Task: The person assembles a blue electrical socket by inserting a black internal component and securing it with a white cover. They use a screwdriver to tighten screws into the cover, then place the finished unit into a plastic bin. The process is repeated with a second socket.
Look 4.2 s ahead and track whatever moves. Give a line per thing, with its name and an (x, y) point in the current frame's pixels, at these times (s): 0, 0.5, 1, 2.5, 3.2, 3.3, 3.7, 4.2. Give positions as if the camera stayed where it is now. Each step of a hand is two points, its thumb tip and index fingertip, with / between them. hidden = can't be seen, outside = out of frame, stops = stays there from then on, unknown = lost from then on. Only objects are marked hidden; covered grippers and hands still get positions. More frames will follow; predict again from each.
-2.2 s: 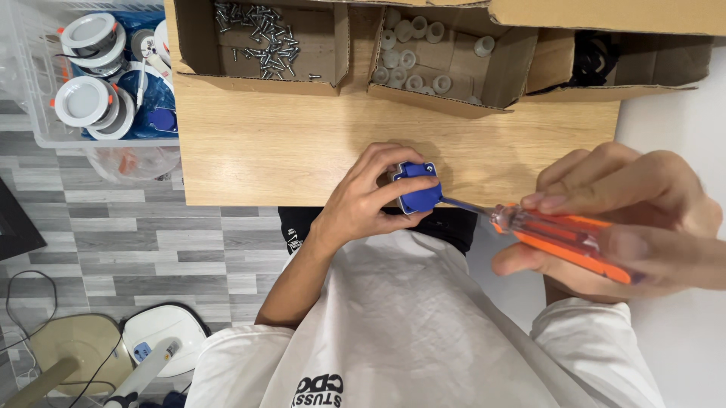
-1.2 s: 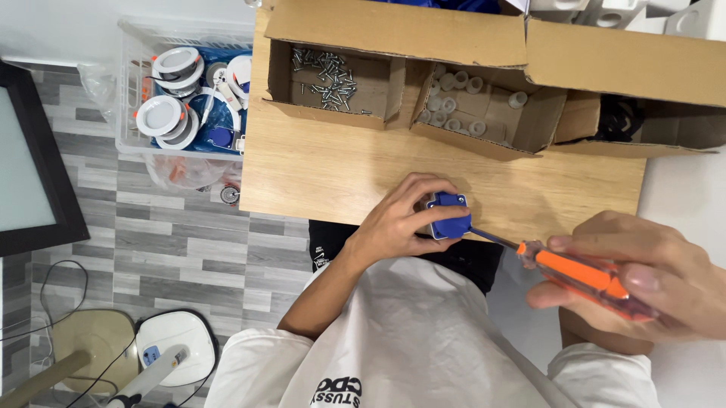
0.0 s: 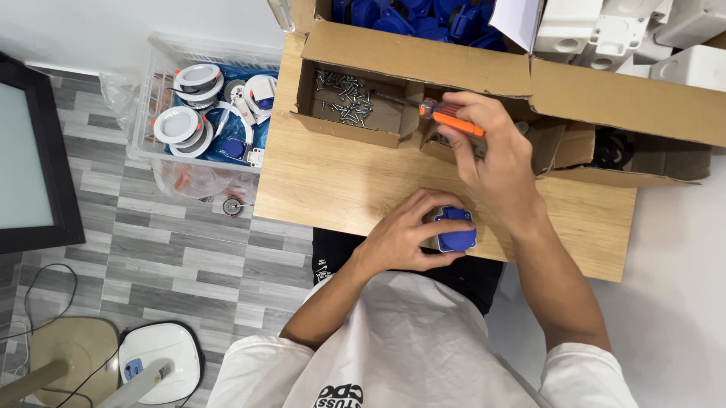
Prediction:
orange-handled screwdriver: (432, 111) (477, 123) (538, 194) (521, 251) (410, 273) (389, 274) (372, 280) (450, 243)
small silver screw: hidden (376, 94) (404, 162) (402, 235) (421, 264) (424, 269) (451, 239) (484, 209)
left hand: (463, 250)/(471, 227) (467, 263)/(467, 220) (395, 190)/(387, 168) (421, 246)/(422, 227) (419, 282)/(406, 276) (414, 291)/(402, 272) (385, 320)/(370, 261) (418, 280)/(444, 242)
right hand: (439, 125)/(457, 115) (507, 141)/(548, 134) (586, 211)/(631, 205) (573, 263)/(615, 249) (454, 267)/(484, 216) (446, 261)/(469, 193) (441, 240)/(458, 193) (442, 242)/(461, 193)

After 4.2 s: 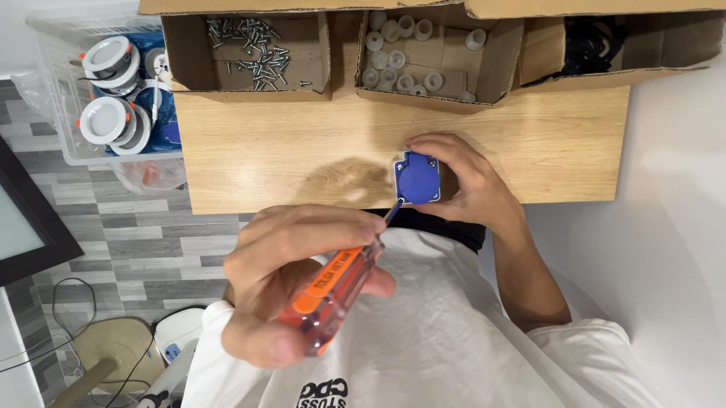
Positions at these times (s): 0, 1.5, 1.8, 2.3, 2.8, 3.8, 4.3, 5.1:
orange-handled screwdriver: (363, 255) (386, 269) (390, 262) (384, 263) (394, 268) (384, 273) (393, 274) (394, 259)
left hand: (303, 339)/(369, 243) (371, 313)/(371, 318) (429, 321)/(377, 329) (417, 349)/(371, 330) (384, 325)/(382, 321) (372, 311)/(373, 317) (423, 348)/(389, 339) (368, 280)/(378, 304)

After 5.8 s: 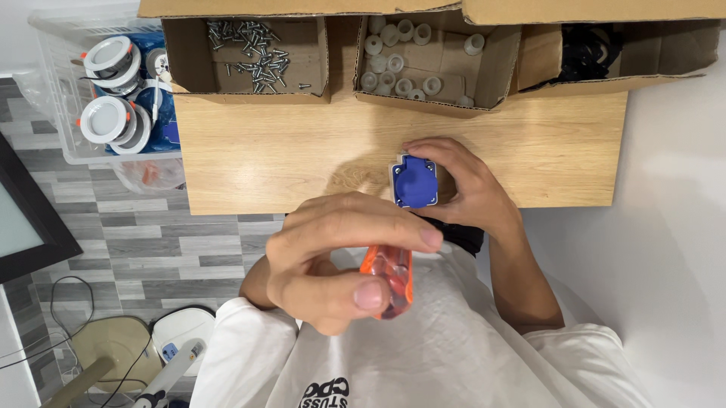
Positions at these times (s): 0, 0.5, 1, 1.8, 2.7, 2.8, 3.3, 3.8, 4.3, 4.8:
orange-handled screwdriver: (391, 261) (393, 262) (398, 265) (400, 255) (409, 262) (409, 259) (408, 259) (414, 258) (417, 259) (411, 258)
left hand: (373, 283)/(392, 275) (373, 287)/(402, 271) (396, 291)/(393, 319) (421, 314)/(412, 286) (408, 286)/(417, 283) (404, 295)/(418, 305) (411, 271)/(424, 291) (452, 310)/(431, 245) (455, 320)/(435, 241) (409, 325)/(443, 305)

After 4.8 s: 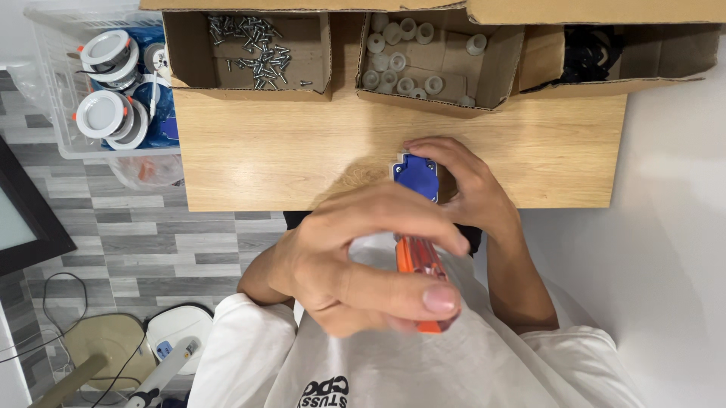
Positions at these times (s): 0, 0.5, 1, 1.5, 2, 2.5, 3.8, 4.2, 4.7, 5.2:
orange-handled screwdriver: (417, 254) (422, 255) (425, 254) (425, 258) (347, 205) (345, 156) (358, 155) stops
blue socket with white housing: (416, 178) (415, 178) (415, 178) (414, 180) (417, 178) (429, 202) (418, 185) (418, 191) (412, 211) (410, 205)
left hand: (414, 321)/(449, 301) (430, 286)/(446, 302) (412, 254)/(444, 280) (411, 243)/(438, 223) (347, 204)/(355, 180) (343, 153)/(360, 145) (410, 217)/(394, 166) (414, 209)/(398, 201) (400, 246)/(390, 160) (409, 238)/(402, 190)
right hand: (407, 204)/(411, 151) (406, 201)/(411, 151) (405, 202)/(412, 150) (402, 205)/(410, 149) (397, 201)/(411, 145) (406, 217)/(436, 173) (406, 219)/(445, 165) (412, 244)/(433, 162) (406, 244)/(414, 205) (418, 245)/(425, 164)

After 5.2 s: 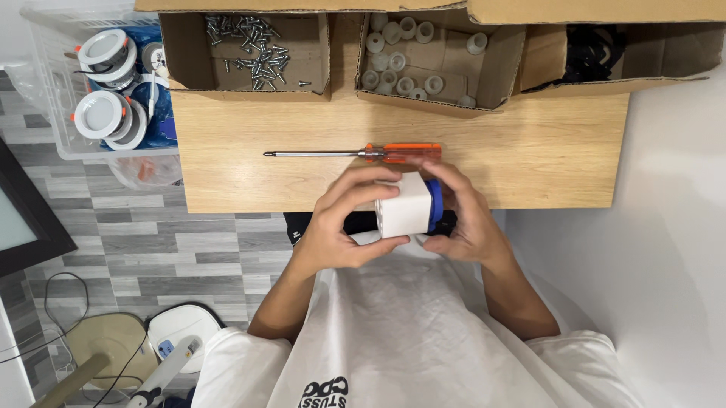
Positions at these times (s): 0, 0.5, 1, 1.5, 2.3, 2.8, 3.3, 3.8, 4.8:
blue socket with white housing: (408, 205) (407, 213) (406, 208) (409, 206) (404, 207) (337, 214) (87, 174) (157, 127) hidden
left hand: (408, 239)/(400, 190) (401, 252)/(394, 171) (405, 234)/(399, 192) (409, 237)/(399, 166) (403, 251)/(389, 174) (334, 255)/(314, 176) (22, 202)/(60, 130) (115, 134)/(131, 124) outside
right hand: (416, 245)/(424, 163) (405, 234)/(415, 193) (415, 240)/(423, 167) (406, 232)/(422, 193) (417, 231)/(421, 181) (394, 245)/(401, 191) (383, 233)/(386, 187) (381, 231)/(380, 187) (384, 223)/(381, 199)

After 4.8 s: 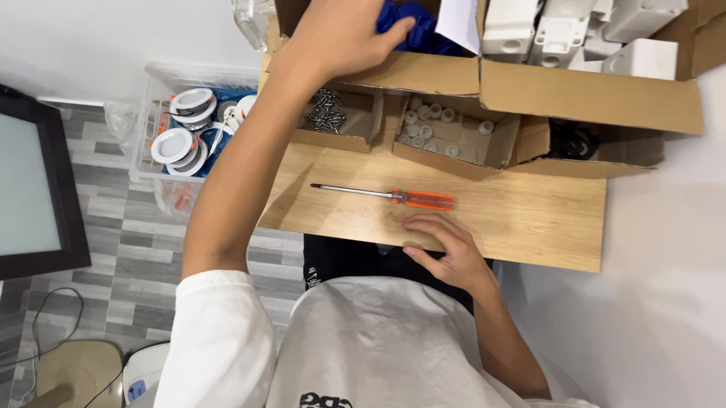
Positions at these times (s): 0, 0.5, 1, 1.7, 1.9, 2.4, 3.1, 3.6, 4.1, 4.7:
blue socket with black core: hidden hidden hidden (419, 218) (426, 221) (434, 230) stops
thin black gasket: hidden hidden hidden hidden hidden hidden hidden (612, 149) (548, 206) (446, 231)
left hand: (408, 22)/(391, 5) (421, 32)/(423, 17) unknown
right hand: (405, 248)/(406, 227) (406, 247)/(408, 226) (412, 246)/(414, 227) (577, 174)/(583, 156) (592, 151)/(585, 149) (571, 135)/(591, 119) (593, 145)/(604, 152) (622, 146)/(615, 139) (569, 203)/(575, 202) (467, 228)/(468, 212)

